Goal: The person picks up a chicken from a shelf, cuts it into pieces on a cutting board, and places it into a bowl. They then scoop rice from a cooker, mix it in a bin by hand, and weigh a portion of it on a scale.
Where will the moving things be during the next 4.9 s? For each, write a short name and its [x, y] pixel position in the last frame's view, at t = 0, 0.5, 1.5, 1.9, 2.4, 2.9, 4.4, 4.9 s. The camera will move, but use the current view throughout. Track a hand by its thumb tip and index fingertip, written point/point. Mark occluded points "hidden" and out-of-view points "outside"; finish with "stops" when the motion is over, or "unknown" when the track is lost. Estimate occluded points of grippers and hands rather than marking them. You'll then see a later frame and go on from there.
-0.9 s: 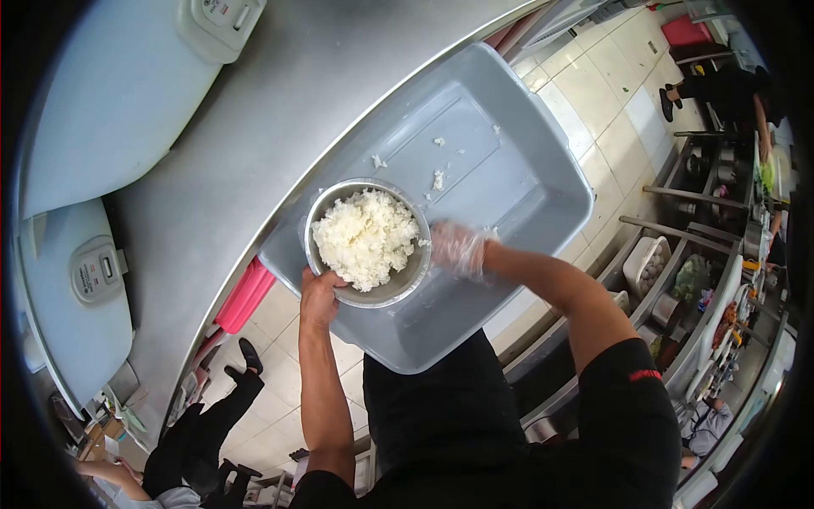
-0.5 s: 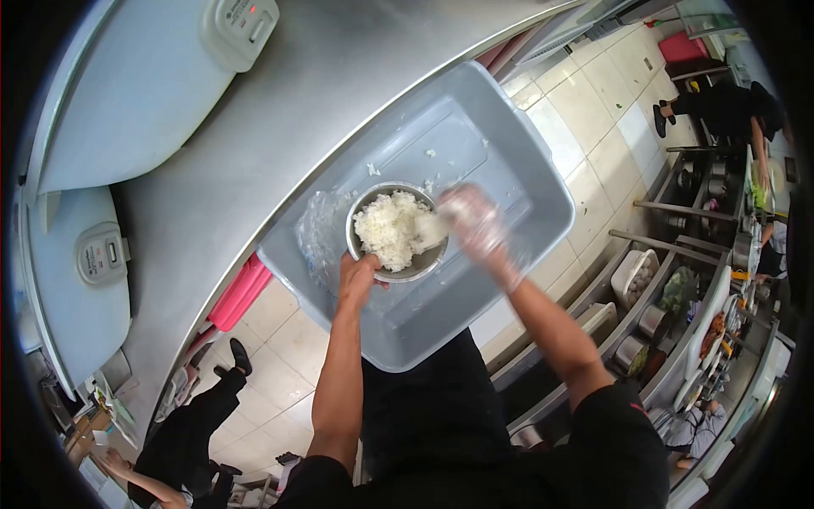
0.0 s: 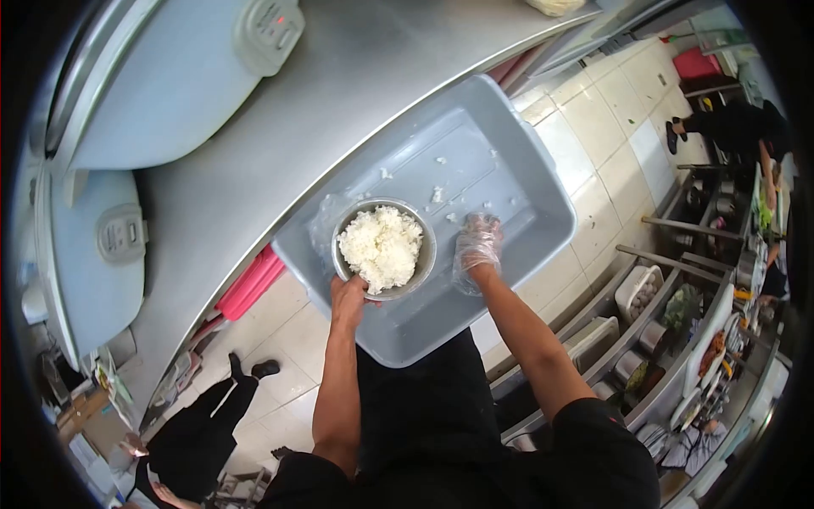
metal bowl of white rice: [383, 249] [338, 316] [142, 376] [149, 371] [144, 379] [200, 365] outside outside
left hand: [365, 275]/[370, 265] [333, 332]/[330, 311] [165, 382]/[167, 370] [170, 382]/[172, 367] [168, 387]/[172, 375] [189, 383]/[189, 352] [626, 492]/[621, 491] [627, 495]/[620, 488]
right hand: [467, 232]/[475, 217] [339, 334]/[318, 311] [66, 230]/[64, 216] [39, 231]/[39, 222] [65, 276]/[64, 265] [180, 378]/[166, 355] outside outside

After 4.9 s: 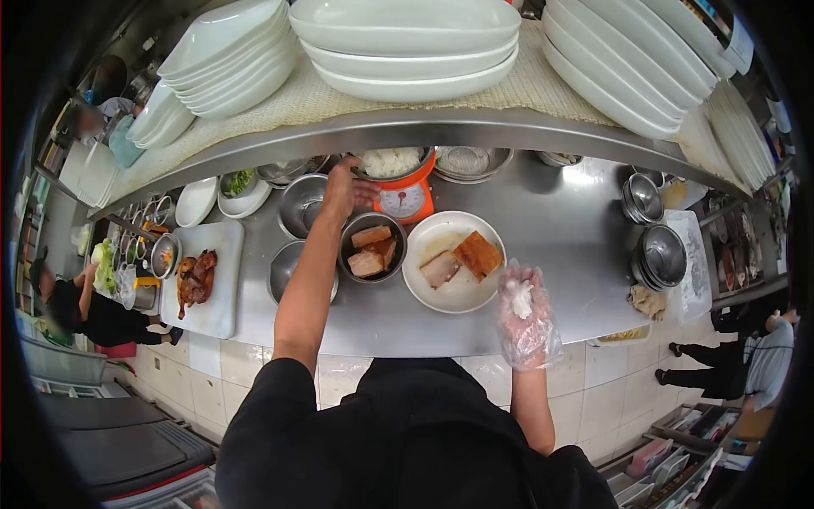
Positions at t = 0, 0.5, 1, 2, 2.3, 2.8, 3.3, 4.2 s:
metal bowl of white rice: [390, 160] [390, 160] [390, 160] [390, 160] [390, 160] [390, 160] [382, 142] [586, 441]
left hand: [357, 156]/[367, 169] [352, 157]/[354, 162] [359, 161]/[359, 160] [341, 163]/[343, 170] [356, 160]/[356, 165] [353, 160]/[353, 166] [361, 165]/[350, 146] [576, 428]/[585, 420]
right hand: [541, 272]/[532, 271] [542, 280]/[529, 275] [420, 151]/[422, 146] [577, 343]/[572, 331] [560, 419]/[553, 415] [532, 455]/[529, 451] [488, 487]/[494, 482] outside

